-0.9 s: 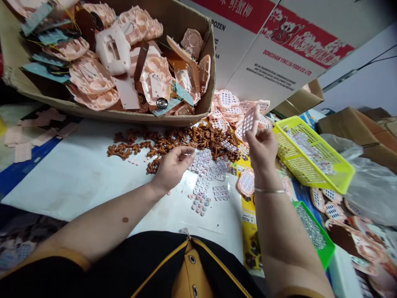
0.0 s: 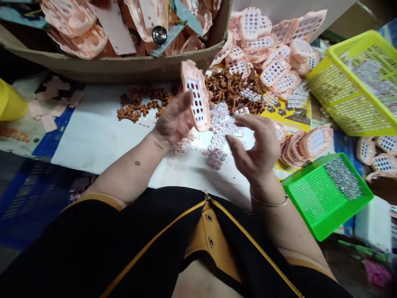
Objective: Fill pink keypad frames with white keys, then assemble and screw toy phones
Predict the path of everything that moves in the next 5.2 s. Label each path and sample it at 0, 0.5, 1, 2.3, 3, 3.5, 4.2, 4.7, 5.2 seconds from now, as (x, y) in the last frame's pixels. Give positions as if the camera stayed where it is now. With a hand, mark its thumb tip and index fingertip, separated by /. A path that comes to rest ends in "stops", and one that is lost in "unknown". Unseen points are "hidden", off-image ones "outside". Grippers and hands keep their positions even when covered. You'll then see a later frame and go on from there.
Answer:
pink keypad frame: (196, 95) (183, 83) (188, 85) (199, 102) (202, 106) (208, 110) (219, 119) (219, 124) (216, 123)
white key sheet: hidden hidden hidden hidden (264, 105) hidden hidden (241, 106) (231, 101)
left hand: (193, 89)/(208, 85) (176, 80)/(197, 66) (181, 82)/(197, 82) (189, 90)/(202, 84) (197, 98)/(206, 89) (202, 105)/(215, 90) (222, 144)/(228, 101) (217, 150)/(231, 106) (207, 132)/(227, 115)
right hand: (225, 137)/(229, 123) (195, 139)/(194, 141) (210, 131)/(207, 132) (254, 125)/(246, 116) (259, 126)/(251, 127) (263, 141)/(260, 146) (232, 117)/(239, 116) (223, 119)/(229, 126) (224, 137)/(221, 127)

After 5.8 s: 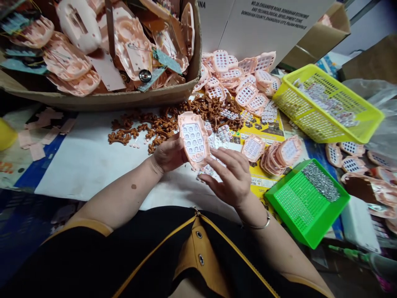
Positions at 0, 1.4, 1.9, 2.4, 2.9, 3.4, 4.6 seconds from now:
pink keypad frame: (194, 140) (250, 147) stops
pink keypad frame: (246, 94) (246, 94) (246, 84) (183, 123) (177, 124) (176, 118) (193, 141)
white key sheet: (194, 138) (250, 145) stops
white key sheet: hidden (204, 173) (204, 173) (204, 173) (204, 173) (204, 173) (198, 138)
left hand: (183, 140)/(203, 125) (191, 137)/(204, 129) (183, 130)/(196, 123) (172, 115)/(196, 118) (170, 119)/(192, 112) (170, 117)/(185, 107) (188, 146)/(203, 135)
right hand: (201, 173)/(203, 160) (251, 129)/(253, 129) (248, 100)/(244, 105) (208, 150)/(196, 146) (220, 160)/(217, 152) (204, 183)/(205, 164) (204, 149)/(197, 146)

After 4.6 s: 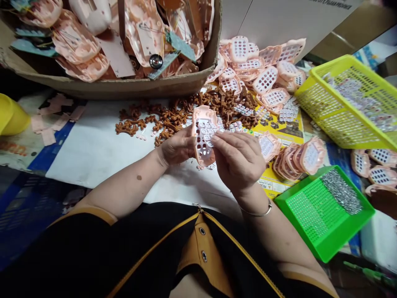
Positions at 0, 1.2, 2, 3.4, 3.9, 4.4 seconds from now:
pink keypad frame: (205, 136) (175, 100) (204, 133) (205, 130) (234, 133) (273, 144)
white key sheet: (209, 132) (175, 101) (204, 132) (204, 130) (231, 132) (274, 143)
left hand: (198, 140)/(213, 130) (166, 98)/(183, 83) (200, 154)/(212, 124) (197, 143)/(213, 119) (207, 145)/(227, 134) (208, 137)/(220, 128)
right hand: (214, 145)/(207, 141) (177, 165)/(173, 159) (216, 145)/(222, 143) (205, 177)/(205, 150) (229, 163)/(224, 154) (270, 145)/(268, 148)

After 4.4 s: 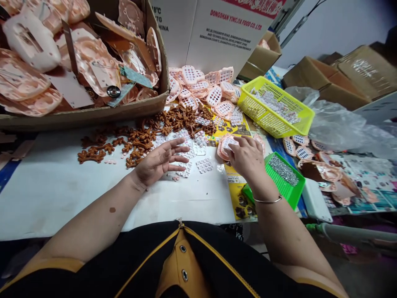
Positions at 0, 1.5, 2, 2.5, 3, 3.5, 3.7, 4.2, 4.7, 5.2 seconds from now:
pink keypad frame: (225, 108) (181, 139) (174, 135) (151, 126) (173, 149) (181, 167) (177, 158) (175, 156) (175, 161) (171, 160)
white key sheet: hidden (178, 172) (178, 172) (188, 163) (199, 153) (192, 155) (181, 154) (201, 145) (178, 158) (171, 156)
left hand: (172, 152)/(184, 142) (157, 134)/(176, 135) (179, 159)/(169, 121) (151, 134)/(158, 116) (171, 158)/(177, 132) (183, 183)/(192, 165) (174, 168)/(186, 156) (171, 165)/(183, 146) (173, 168)/(182, 137) (168, 165)/(181, 135)
right hand: (228, 148)/(228, 151) (190, 155)/(181, 156) (178, 156)/(177, 145) (188, 171)/(185, 166) (209, 152)/(206, 155) (196, 152)/(196, 149) (186, 170)/(187, 152) (210, 153)/(205, 149) (192, 169)/(182, 158) (175, 195)/(169, 162)

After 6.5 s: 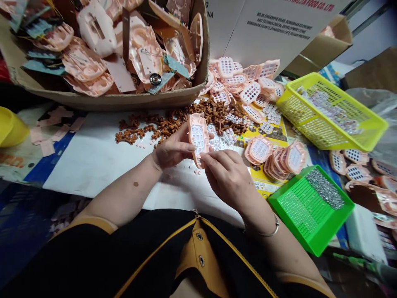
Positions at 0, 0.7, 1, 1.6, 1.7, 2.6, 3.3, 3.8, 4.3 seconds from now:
pink keypad frame: (198, 140) (261, 136) (260, 148) (264, 148) stops
pink keypad frame: (251, 92) (251, 92) (251, 92) (251, 92) (251, 92) (201, 144) (195, 137) (199, 143) (200, 146)
white key sheet: (198, 138) (261, 135) (262, 146) stops
white key sheet: (228, 165) (228, 165) (228, 165) (228, 165) (228, 165) (228, 165) (237, 149) (227, 149) (224, 141)
left hand: (194, 150)/(203, 117) (201, 148)/(212, 129) (202, 146)/(210, 130) (195, 140)/(205, 125) (197, 138)/(206, 127) (197, 130)/(216, 138) (186, 115)/(211, 124) (195, 137)/(210, 135) (195, 141)/(211, 142)
right hand: (207, 164)/(197, 158) (256, 149)/(254, 146) (261, 151)/(260, 156) (255, 120)/(257, 121) (260, 119)/(260, 122) (228, 148)/(222, 142) (246, 150)/(241, 153) (241, 151)/(237, 156) (222, 145)/(229, 132)

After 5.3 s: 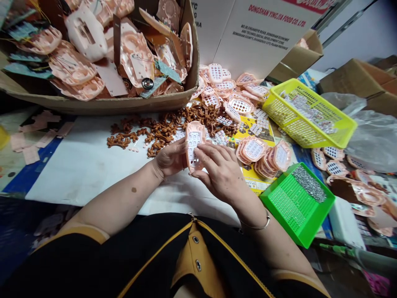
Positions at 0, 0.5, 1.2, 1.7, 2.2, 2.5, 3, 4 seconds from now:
pink keypad frame: (195, 147) (165, 110) (180, 119) (191, 139) (196, 147) (199, 156) (197, 148) (192, 138)
white key sheet: (195, 144) (160, 116) (173, 123) (189, 139) (194, 146) (199, 154) (196, 147) (190, 138)
small pink key strip: hidden hidden (199, 152) (216, 149) (216, 147) (216, 147) (201, 155) (193, 154)
left hand: (188, 145)/(201, 143) (147, 111)/(172, 101) (163, 115)/(179, 107) (183, 140)/(198, 131) (188, 151)/(205, 137) (195, 161)/(209, 148) (195, 148)/(207, 143) (184, 132)/(200, 128)
right hand: (192, 170)/(194, 152) (197, 163)/(194, 153) (199, 156)/(199, 148) (214, 156)/(216, 146) (216, 151)/(215, 150) (217, 150)/(216, 146) (210, 158)/(200, 160) (188, 173)/(192, 156)

